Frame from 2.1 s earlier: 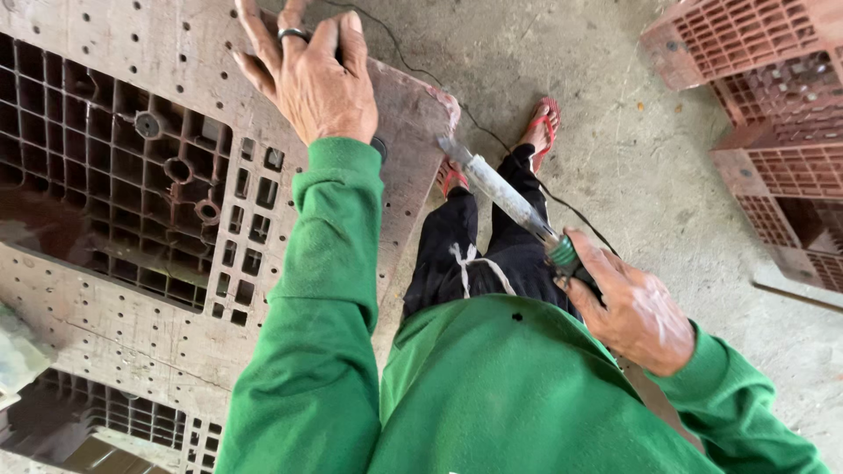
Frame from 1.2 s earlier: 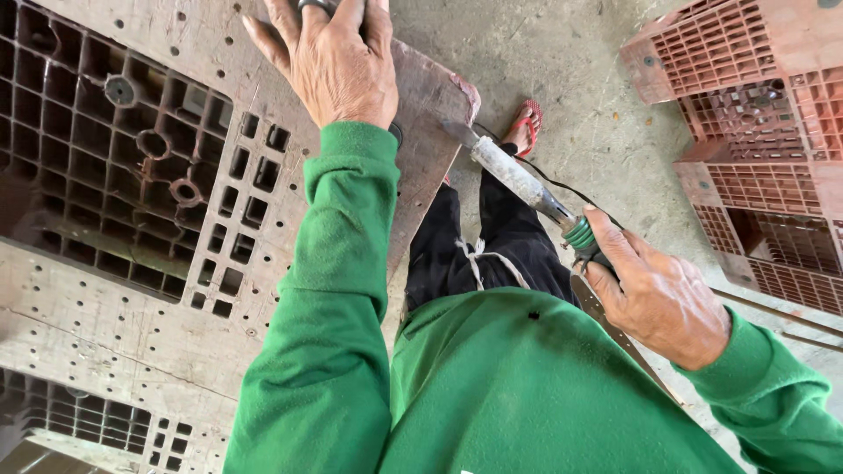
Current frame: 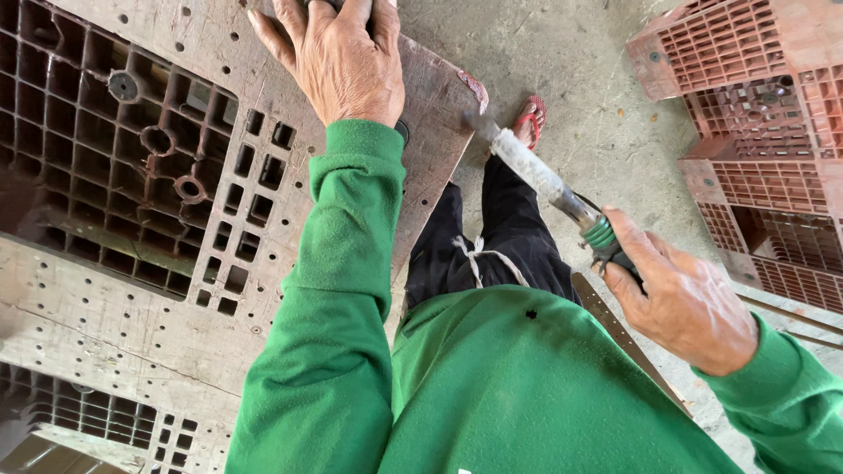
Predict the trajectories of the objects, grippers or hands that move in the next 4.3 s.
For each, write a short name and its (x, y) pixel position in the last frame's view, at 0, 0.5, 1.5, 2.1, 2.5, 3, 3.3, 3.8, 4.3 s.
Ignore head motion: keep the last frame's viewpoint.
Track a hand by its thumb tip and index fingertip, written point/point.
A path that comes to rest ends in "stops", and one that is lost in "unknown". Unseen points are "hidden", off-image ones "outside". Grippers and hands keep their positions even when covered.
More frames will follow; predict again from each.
soldering iron with green and black handle: (572, 205) (570, 205) (570, 206) (576, 200) (575, 177) (573, 175) (572, 206) (536, 231) (538, 222)
right hand: (605, 272)/(609, 204) (602, 268)/(606, 205) (603, 270)/(608, 203) (602, 263)/(608, 199) (611, 246)/(613, 175) (600, 241)/(602, 181) (595, 270)/(597, 215) (540, 288)/(564, 235) (540, 274)/(562, 224)

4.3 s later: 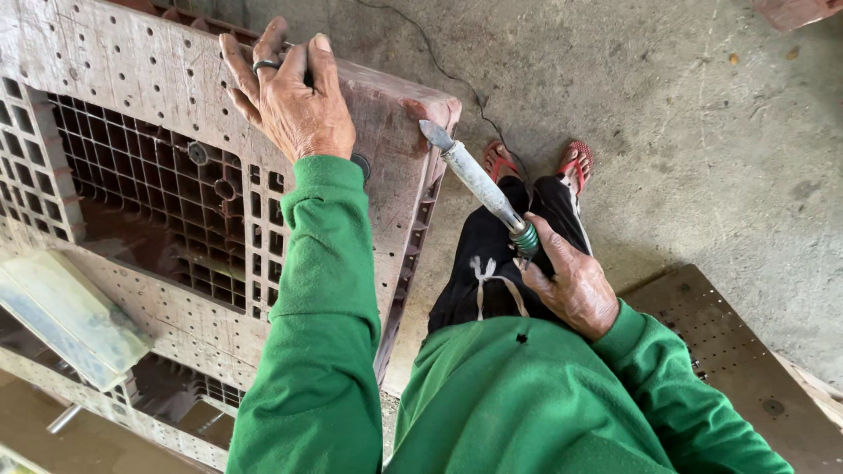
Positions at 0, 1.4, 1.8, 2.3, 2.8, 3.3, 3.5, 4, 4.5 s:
soldering iron with green and black handle: (508, 217) (511, 206) (510, 202) (503, 197) (516, 203) (496, 208) (498, 211) (506, 202) (528, 192)
left hand: (326, 42)/(332, 67) outside/(343, 15) outside/(337, 3) outside/(332, 2) outside outside/(325, 2) outside outside/(329, 8) outside/(333, 10)
right hand: (524, 268)/(531, 215) (520, 261)/(526, 214) (517, 254)/(525, 207) (506, 249)/(515, 201) (522, 257)/(518, 221) (509, 259)/(501, 221) (510, 261)/(496, 226) (520, 255)/(518, 211) (546, 244)/(544, 193)

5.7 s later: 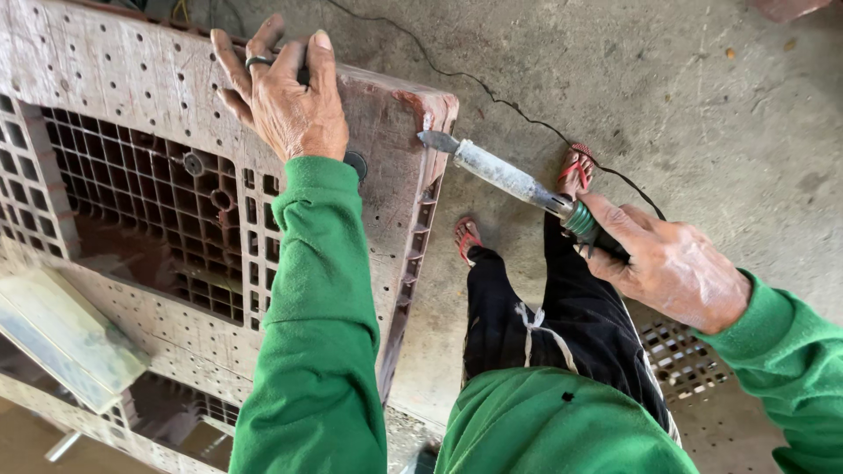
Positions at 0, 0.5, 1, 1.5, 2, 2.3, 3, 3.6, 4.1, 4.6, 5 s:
soldering iron with green and black handle: (553, 203) (550, 175) (557, 201) (548, 164) (538, 189) (532, 225) (511, 215) (513, 223) (526, 243) (600, 237) (528, 298)
left hand: (326, 40)/(327, 57) (331, 51)/(331, 61) (342, 60)/(336, 63) (333, 56)/(328, 59) (322, 54)/(319, 58) (321, 54)/(324, 67) (315, 46)/(316, 57) (317, 36)/(316, 48) (307, 22)/(315, 37) (262, 231)/(269, 202) outside/(329, 468)
right hand: (584, 262)/(578, 187) (596, 234)/(574, 157) (633, 261)/(604, 192) (611, 221)/(582, 145) (575, 248)/(561, 185) (570, 273)/(559, 213) (523, 260)/(525, 210) (525, 265)/(525, 222) (539, 289)/(538, 250) (592, 309)/(595, 258) (553, 357)/(533, 311)

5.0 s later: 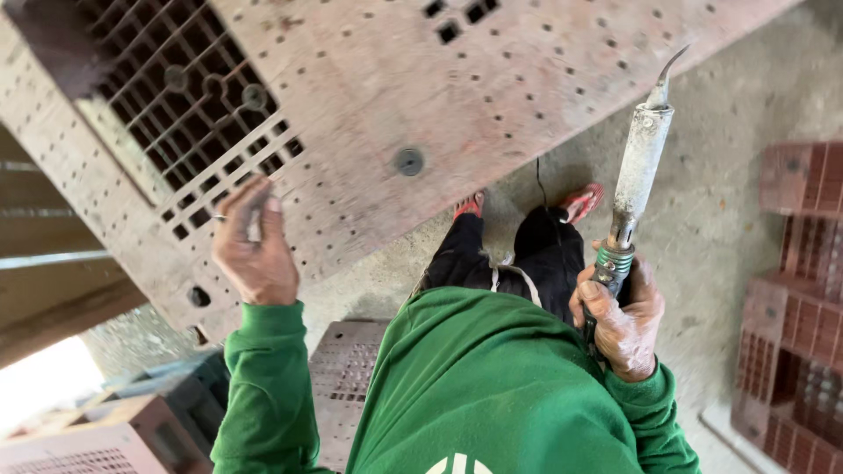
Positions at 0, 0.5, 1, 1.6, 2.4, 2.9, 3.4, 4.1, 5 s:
soldering iron with green and black handle: (622, 232) (590, 222) (633, 179) (799, 69) (775, 22) (787, 7) (785, 19) (781, 24) (740, 31)
left hand: (283, 196)/(280, 181) (396, 280)/(362, 247) (366, 218)/(356, 199) outside outside outside outside outside outside
right hand: (588, 285)/(601, 245) (583, 294)/(576, 238) (613, 243)/(606, 206) (716, 139)/(776, 106) (792, 77)/(827, 26) (801, 68)/(840, 5) (809, 92)/(838, 22) (799, 82)/(832, 26) (752, 80)/(790, 24)

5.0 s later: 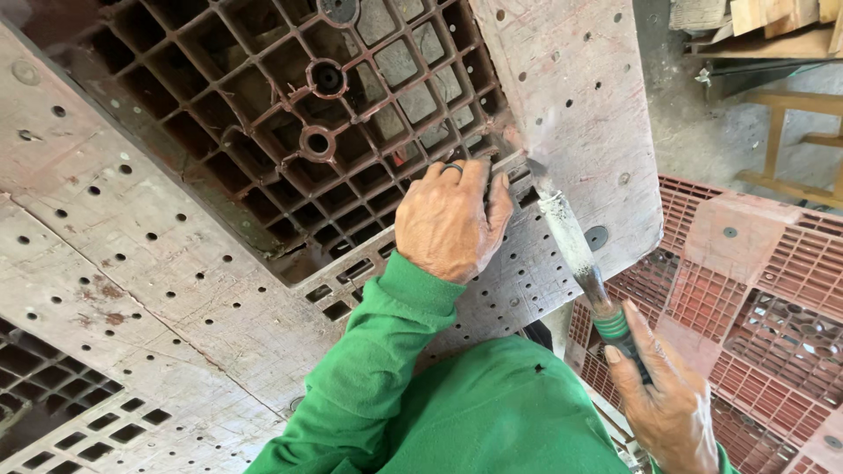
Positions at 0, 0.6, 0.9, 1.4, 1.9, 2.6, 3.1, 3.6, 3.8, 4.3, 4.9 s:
soldering iron with green and black handle: (594, 288) (615, 284) (619, 281) (622, 283) (615, 280) (588, 286) (586, 288) (576, 283) (576, 281) (578, 291) (556, 287)
left hand: (503, 179)/(478, 185) (499, 170)/(477, 169) (499, 171)/(475, 166) (498, 170)/(476, 160) (497, 169)/(476, 170) (509, 176)/(485, 165) (494, 166)/(484, 161) (486, 167)/(482, 150) (483, 168)/(480, 150) (481, 176)/(483, 149) (595, 374)/(553, 312)
right hand: (611, 354)/(631, 304) (642, 356)/(660, 296) (649, 356)/(664, 294) (655, 360)/(667, 296) (643, 352)/(659, 292) (605, 352)/(619, 306) (619, 364)/(580, 320) (614, 351)/(572, 320) (619, 346)/(575, 309) (633, 346)/(564, 321) (623, 380)/(565, 286)

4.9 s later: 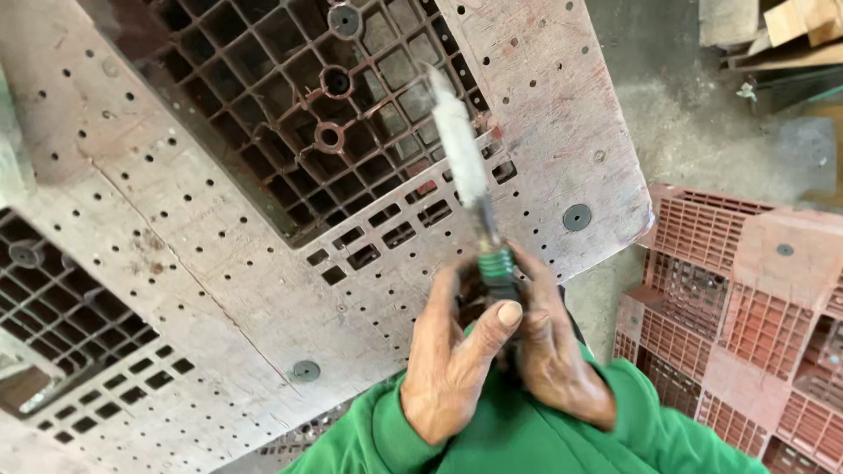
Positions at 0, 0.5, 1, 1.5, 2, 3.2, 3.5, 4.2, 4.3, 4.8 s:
soldering iron with green and black handle: (485, 230) (431, 213) (402, 193) (418, 67) (423, 39) (426, 106) (425, 113) (566, 151) (603, 142) (699, 194)
left hand: (502, 296)/(484, 255) (474, 273)/(455, 253) (377, 268)/(334, 265) (361, 114)/(315, 123) (356, 91)/(313, 101) (410, 133)/(381, 201) (406, 139)/(385, 200) (602, 241)/(535, 219) (621, 227)/(558, 196) (651, 298)/(655, 241)
right hand: (540, 312)/(512, 244) (522, 264)/(499, 209) (558, 93)/(548, 72) (552, 88)/(541, 71) (551, 91)/(542, 77) (559, 80)/(546, 73) (558, 81)/(544, 74) (665, 168)/(610, 165) (664, 209)/(597, 196) (652, 238)/(638, 212)

